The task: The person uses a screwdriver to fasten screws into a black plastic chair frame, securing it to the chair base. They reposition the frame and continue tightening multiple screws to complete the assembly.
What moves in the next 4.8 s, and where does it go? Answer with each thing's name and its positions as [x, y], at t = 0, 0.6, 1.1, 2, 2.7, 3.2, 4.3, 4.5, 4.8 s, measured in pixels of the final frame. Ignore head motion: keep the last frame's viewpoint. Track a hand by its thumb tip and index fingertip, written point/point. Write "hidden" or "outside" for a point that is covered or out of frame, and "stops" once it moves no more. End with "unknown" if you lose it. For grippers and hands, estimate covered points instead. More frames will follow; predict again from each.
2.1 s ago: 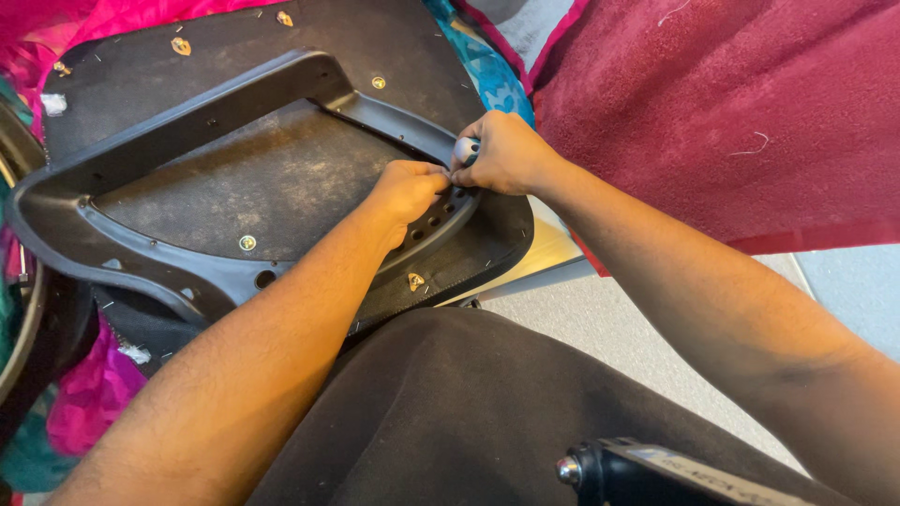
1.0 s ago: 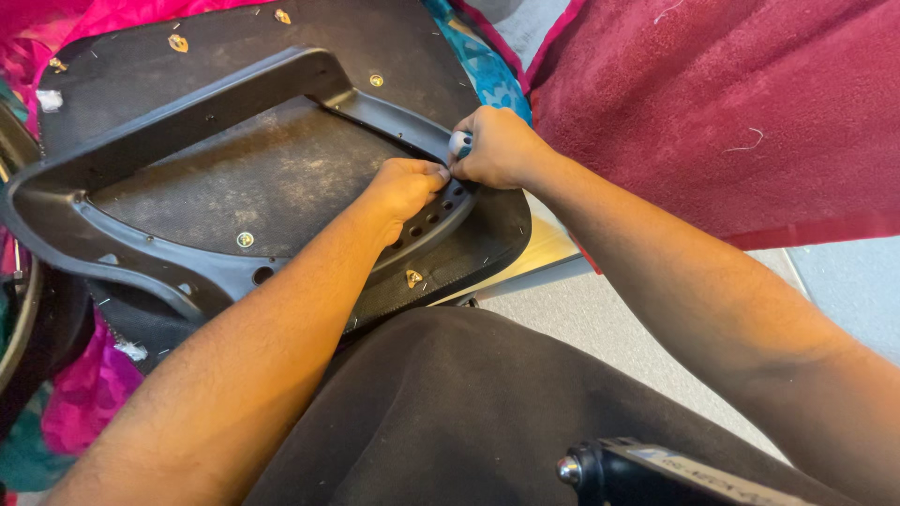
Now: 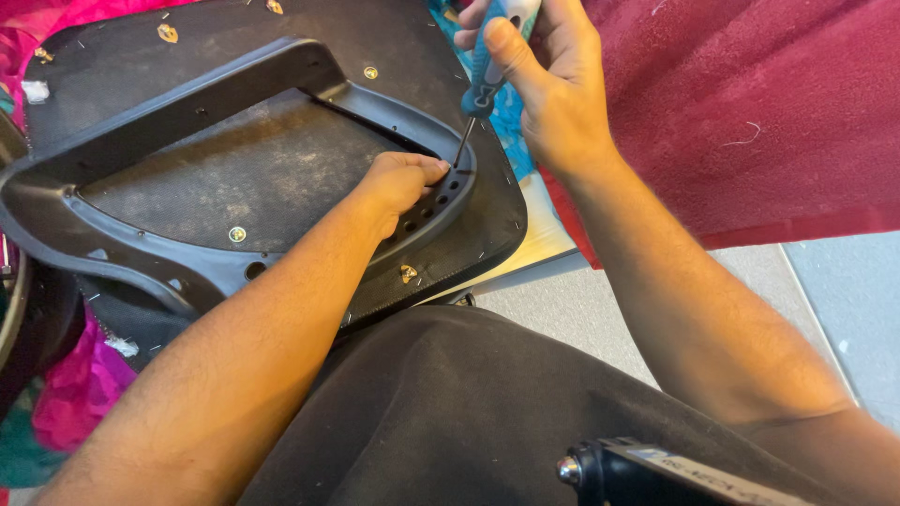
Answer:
teal and gray screwdriver: [487, 73] [469, 76] [461, 82] [447, 79] [450, 85] [453, 86] [454, 90] [468, 86] [459, 86]
right hand: [495, 26]/[488, 13] [466, 40]/[465, 24] [446, 48]/[446, 24] [414, 49]/[430, 12] [434, 69]/[435, 5] [431, 73]/[444, 13] [443, 58]/[449, 20] [448, 59]/[458, 13] [439, 51]/[448, 7]

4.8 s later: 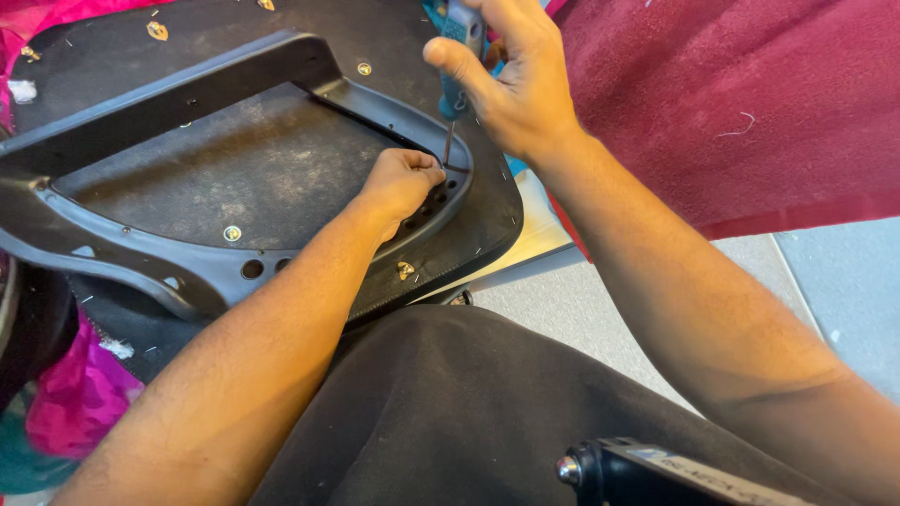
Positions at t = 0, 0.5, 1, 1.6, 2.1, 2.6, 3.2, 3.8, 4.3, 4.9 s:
right hand: [437, 44]/[446, 1] [445, 65]/[420, 1] [432, 70]/[434, 9] [425, 64]/outside [455, 73]/[452, 1] [440, 63]/[454, 10] [452, 74]/[449, 5] [433, 78]/[434, 16] [456, 58]/[453, 21] [440, 74]/[447, 6]

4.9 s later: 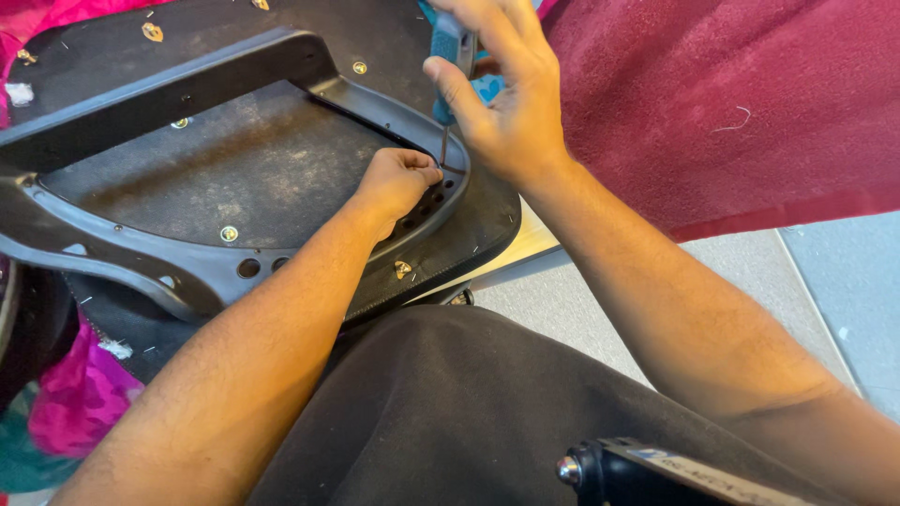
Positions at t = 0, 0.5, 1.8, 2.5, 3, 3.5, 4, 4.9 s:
right hand: [435, 71]/[441, 3] [433, 75]/[449, 13] [448, 76]/[456, 11] [431, 68]/[444, 7] [441, 65]/[453, 4] [454, 60]/[455, 1] [457, 66]/[461, 6] [448, 74]/[451, 11]

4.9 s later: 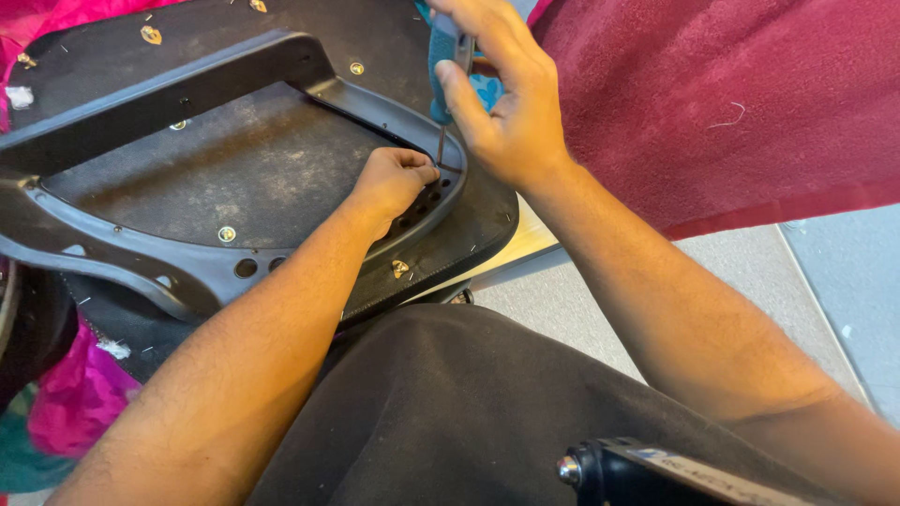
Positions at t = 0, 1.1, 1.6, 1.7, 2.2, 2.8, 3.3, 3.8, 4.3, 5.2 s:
right hand: [440, 75]/[441, 12] [430, 69]/[439, 7] [448, 83]/[436, 19] [446, 86]/[434, 22] [442, 85]/[429, 27] [443, 88]/[428, 28] [447, 88]/[437, 26] [444, 92]/[434, 30] [442, 93]/[432, 32] [437, 87]/[442, 23]

